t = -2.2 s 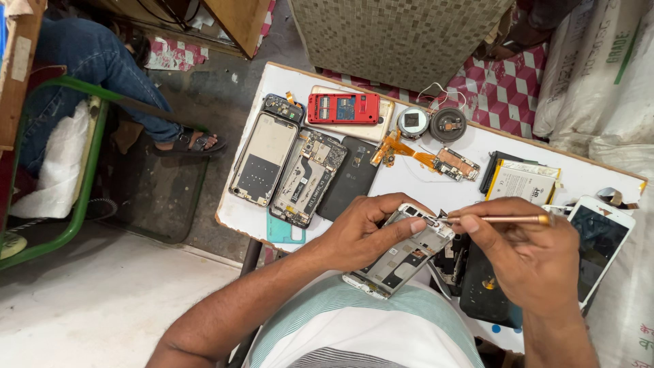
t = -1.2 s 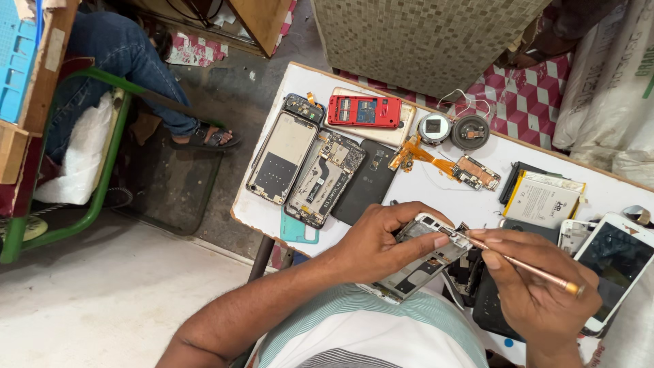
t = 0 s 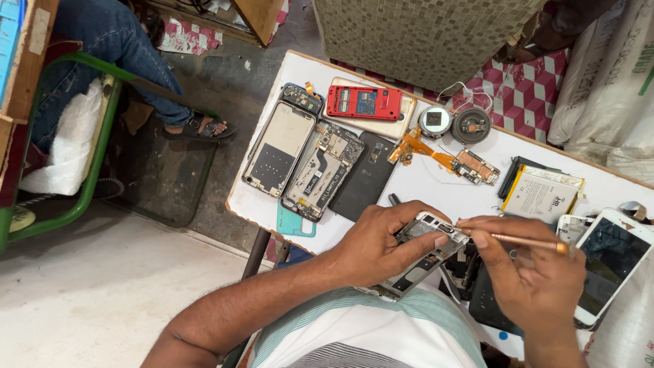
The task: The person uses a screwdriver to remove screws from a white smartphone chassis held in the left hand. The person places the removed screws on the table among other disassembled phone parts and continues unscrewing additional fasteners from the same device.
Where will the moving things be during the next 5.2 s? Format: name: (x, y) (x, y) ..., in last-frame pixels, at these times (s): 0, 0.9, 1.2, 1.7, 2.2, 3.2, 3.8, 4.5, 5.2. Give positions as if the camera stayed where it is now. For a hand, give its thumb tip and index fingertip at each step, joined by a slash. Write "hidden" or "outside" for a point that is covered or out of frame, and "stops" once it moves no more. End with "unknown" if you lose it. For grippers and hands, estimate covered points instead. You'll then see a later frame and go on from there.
white smartphone chassis: (416, 256) (412, 249) (407, 244) (385, 233) (400, 246) (397, 250) (396, 250) (403, 258) (400, 244)
copper-colored screwdriver: (513, 239) (529, 245) (526, 241) (512, 248) (497, 255) (492, 226) (485, 262) (478, 228) (514, 244)
left hand: (440, 240)/(444, 228) (434, 226)/(440, 200) (428, 218)/(436, 185) (411, 207)/(414, 183) (422, 237)/(425, 219) (423, 239)/(431, 223) (426, 239)/(432, 225) (431, 255)/(433, 238) (426, 235)/(434, 203)
right hand: (480, 236)/(484, 226) (503, 236)/(505, 233) (495, 228)/(497, 226) (455, 210)/(462, 203) (465, 235)/(476, 234) (468, 227)/(473, 222) (453, 245)/(464, 243) (469, 230)/(467, 230) (495, 242)/(487, 233)

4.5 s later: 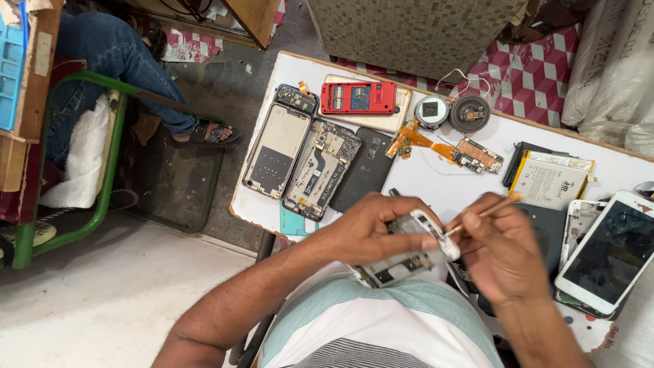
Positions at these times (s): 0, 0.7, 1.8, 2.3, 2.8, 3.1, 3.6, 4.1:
white smartphone chassis: (404, 250) (399, 237) (408, 248) (407, 248) (403, 243) (402, 241) (402, 239) (406, 244)
copper-colored screwdriver: (482, 216) (520, 230) (507, 222) (523, 251) (501, 254) (500, 215) (494, 221) (485, 209)
left hand: (431, 246)/(435, 228) (425, 226)/(432, 192) (437, 242)/(448, 216) (431, 252)/(440, 230) (428, 240)/(439, 222) (430, 229)/(442, 216) (432, 226)/(440, 215) (434, 234)/(442, 226)
right hand: (473, 218)/(471, 218) (499, 229)/(492, 220) (484, 222)/(483, 222) (493, 244)/(497, 241) (464, 236)/(474, 230) (473, 214)/(474, 210) (465, 217)/(469, 213) (474, 211)/(471, 212)

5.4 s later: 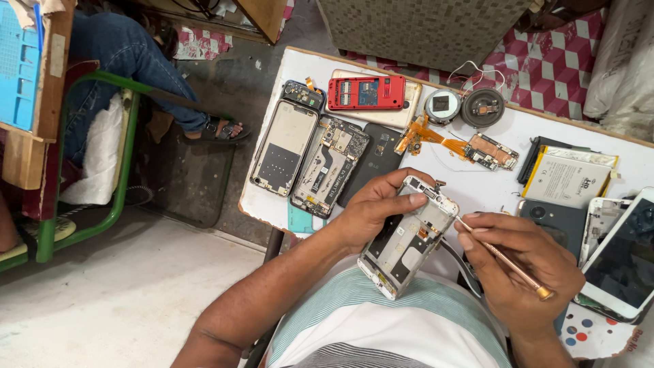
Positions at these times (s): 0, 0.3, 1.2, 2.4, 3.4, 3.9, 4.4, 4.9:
white smartphone chassis: (408, 236) (408, 241) (420, 233) (402, 231) (353, 204) (411, 209) (419, 219) (419, 225)
copper-colored screwdriver: (503, 257) (504, 257) (498, 258) (477, 238) (437, 241) (582, 245) (546, 218) (533, 233)
left hand: (420, 199)/(433, 190) (419, 196)/(436, 192) (443, 234)/(444, 215) (431, 214)/(436, 205) (363, 186)/(371, 177) (417, 189)/(423, 172) (430, 201)/(437, 181) (438, 208)/(445, 189)
right hand: (467, 233)/(478, 228) (467, 234)/(480, 230) (463, 235)/(469, 217) (497, 241)/(487, 209) (447, 252)/(446, 241) (584, 264)/(582, 251) (570, 219)/(559, 199) (493, 221)/(495, 211)

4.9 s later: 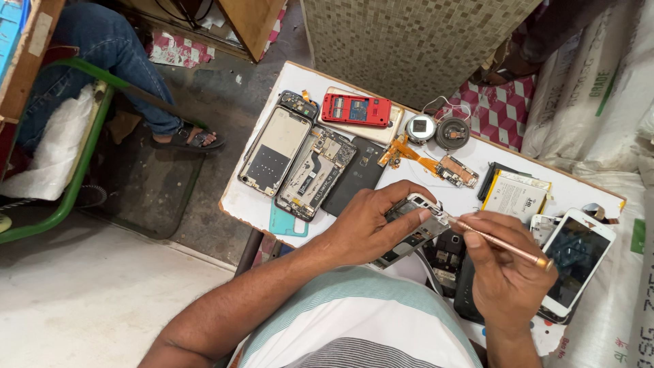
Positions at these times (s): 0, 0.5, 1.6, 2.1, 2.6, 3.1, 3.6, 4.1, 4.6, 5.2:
white smartphone chassis: (407, 231) (413, 234) (411, 244) (419, 250) (418, 246) (419, 252) (421, 249) (411, 239) (417, 244) (418, 245)
copper-colored screwdriver: (501, 242) (497, 243) (499, 234) (502, 223) (501, 232) (498, 222) (500, 222) (489, 246) (482, 261) (483, 258)
left hand: (425, 216)/(430, 200) (426, 222)/(432, 209) (431, 226)/(441, 220) (438, 237)/(444, 233) (434, 228)/(442, 226) (436, 235)/(444, 226) (437, 235)/(444, 231) (420, 206)/(432, 197) (424, 215)/(437, 206) (426, 218)/(438, 205)
right hand: (469, 232)/(470, 223) (467, 231)/(473, 219) (474, 223)/(471, 222) (481, 226)/(478, 221) (479, 224)/(477, 223) (476, 223)/(474, 219) (479, 227)/(476, 222) (463, 232)/(473, 223) (458, 240)/(466, 234) (456, 244)/(464, 236)

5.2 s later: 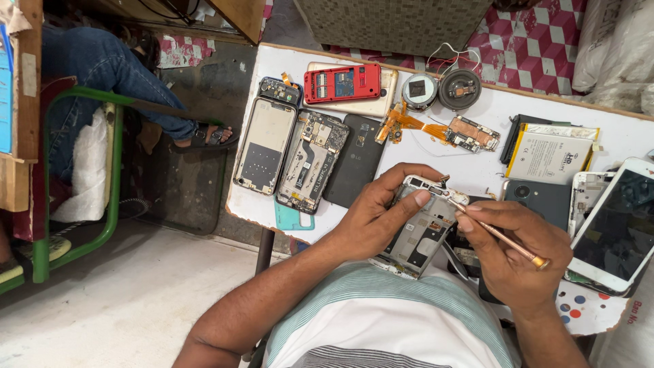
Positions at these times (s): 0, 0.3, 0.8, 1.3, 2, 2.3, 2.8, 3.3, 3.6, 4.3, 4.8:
white smartphone chassis: (420, 227) (422, 228) (386, 251) (378, 284) (376, 292) (377, 292) (376, 295) (377, 297) (375, 302) stops
copper-colored screwdriver: (498, 233) (501, 226) (492, 256) (496, 289) (487, 311) (483, 319) (476, 327) (483, 325) (481, 325) (470, 330) (474, 330)
left hand: (424, 197)/(439, 180) (427, 194)/(442, 175) (416, 214)/(438, 195) (415, 263)/(442, 236) (416, 273)/(443, 244) (416, 272)/(442, 243) (417, 272)/(440, 253) (420, 275)/(444, 254) (421, 280)/(447, 255) (411, 286)/(431, 256) (411, 285)/(430, 253)
right hand: (465, 220)/(473, 210) (469, 214)/(478, 206) (461, 237)/(468, 224) (450, 268)/(455, 262) (442, 283)/(449, 276) (436, 291)/(440, 281) (438, 288)/(442, 278) (444, 288)/(449, 284) (442, 289)/(449, 285) (447, 297)/(452, 289) (445, 291)/(451, 282)

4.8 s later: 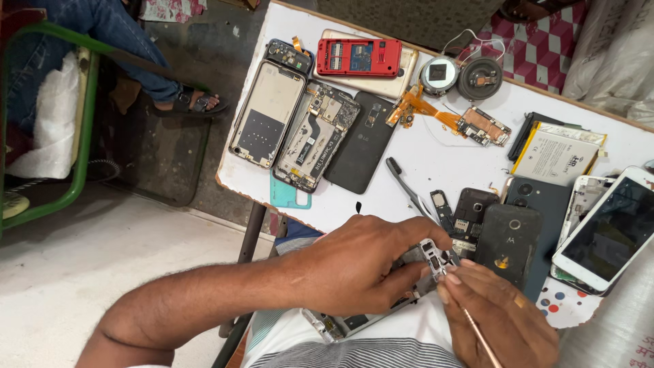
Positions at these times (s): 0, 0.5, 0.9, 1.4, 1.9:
copper-colored screwdriver: (474, 326) (466, 320) (485, 321) (504, 295) (508, 292)
left hand: (420, 275)/(442, 243) (420, 272)/(444, 234) (420, 280)/(467, 220) (423, 279)/(467, 218) (427, 284)/(462, 227)
right hand: (445, 285)/(454, 276) (452, 312)/(460, 283) (472, 290)/(468, 293) (483, 265)/(469, 282) (490, 268)/(470, 283)

